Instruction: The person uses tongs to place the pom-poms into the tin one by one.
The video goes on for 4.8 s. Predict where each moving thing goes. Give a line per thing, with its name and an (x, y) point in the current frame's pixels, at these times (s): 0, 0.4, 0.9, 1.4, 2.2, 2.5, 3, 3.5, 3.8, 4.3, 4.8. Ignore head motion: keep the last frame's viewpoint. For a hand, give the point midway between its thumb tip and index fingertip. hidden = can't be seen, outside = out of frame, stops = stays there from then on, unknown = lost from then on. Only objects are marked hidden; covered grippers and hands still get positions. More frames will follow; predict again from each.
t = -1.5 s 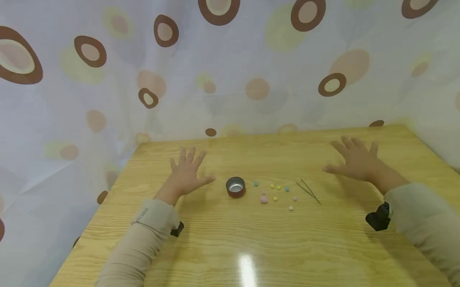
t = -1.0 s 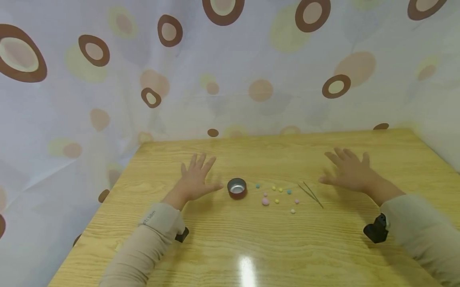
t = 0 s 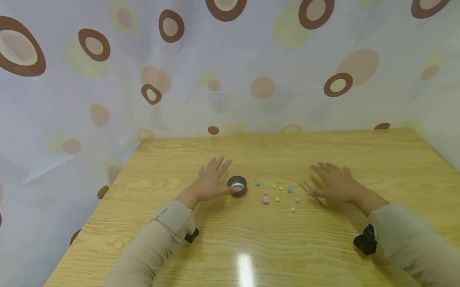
metal tweezers (small tongs): (310, 191) (310, 191) (310, 191) (307, 186) (304, 185) (305, 183) (303, 182) (302, 186) (300, 187) stops
right hand: (311, 178) (308, 181) (308, 183) (309, 184) (310, 187) (311, 186) (308, 183) (307, 187) (305, 188) stops

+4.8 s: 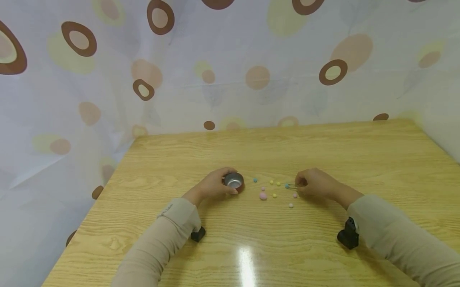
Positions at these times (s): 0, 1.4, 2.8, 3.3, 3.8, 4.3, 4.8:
metal tweezers (small tongs): (295, 186) (290, 181) (264, 177) (252, 178) (246, 179) stops
blue pom-pom: (287, 186) (283, 181) (256, 177) (244, 177) (238, 178) (234, 178) (236, 184)
right hand: (300, 186) (295, 181) (269, 177) (258, 178) (251, 180) stops

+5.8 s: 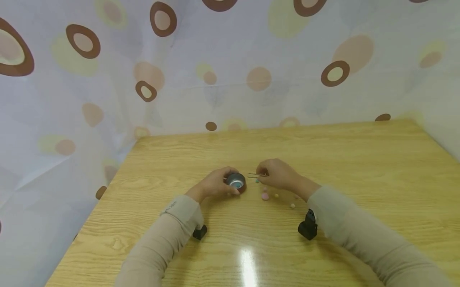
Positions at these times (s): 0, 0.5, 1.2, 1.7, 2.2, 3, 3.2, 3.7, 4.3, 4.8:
metal tweezers (small tongs): (257, 175) (268, 175) (282, 176) (291, 180) (299, 183) (306, 191) (306, 192) (305, 193) (303, 191) (296, 187)
small pink pom-pom: (297, 194) (297, 194) (297, 194) (297, 194) (297, 194) (297, 194) (297, 194) (298, 193) (295, 191) (288, 186)
right hand: (262, 176) (273, 177) (287, 177) (296, 180) (304, 183) (310, 190) (310, 192) (310, 193) (308, 190) (300, 186)

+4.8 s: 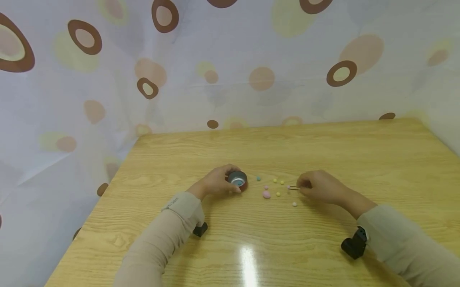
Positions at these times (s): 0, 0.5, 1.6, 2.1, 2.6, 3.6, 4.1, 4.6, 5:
metal tweezers (small tongs): (297, 188) (287, 184) (264, 175) (255, 178) (252, 180) (251, 179) (256, 178) (268, 178) (278, 175)
small pink pom-pom: (289, 187) (279, 183) (256, 175) (247, 176) (243, 179) hidden hidden hidden hidden
right hand: (301, 187) (292, 184) (269, 176) (262, 178) (257, 179) (255, 180) (261, 180) (273, 178) (284, 177)

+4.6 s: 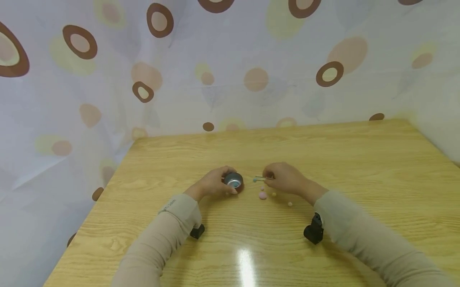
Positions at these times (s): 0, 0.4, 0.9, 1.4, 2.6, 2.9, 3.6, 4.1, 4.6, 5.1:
metal tweezers (small tongs): (263, 179) (273, 176) (280, 179) (284, 182) (285, 184) (285, 183) (278, 181) (267, 178) (259, 178) (252, 178)
yellow pom-pom: hidden hidden (277, 183) (277, 183) (279, 184) (278, 183) (270, 181) (260, 178) (252, 177) (245, 177)
right hand: (268, 179) (279, 178) (285, 180) (289, 182) (291, 184) (291, 183) (282, 182) (273, 179) (264, 178) (258, 178)

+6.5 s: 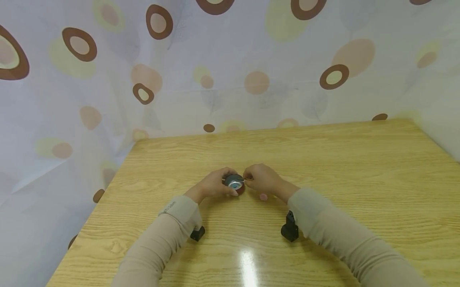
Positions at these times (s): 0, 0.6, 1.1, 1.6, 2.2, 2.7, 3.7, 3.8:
metal tweezers (small tongs): (245, 180) (252, 181) (261, 179) (275, 179) (284, 186) (289, 192) (297, 204) (297, 205)
right hand: (249, 180) (256, 180) (267, 180) (278, 180) (289, 186) (293, 192) (300, 205) (301, 205)

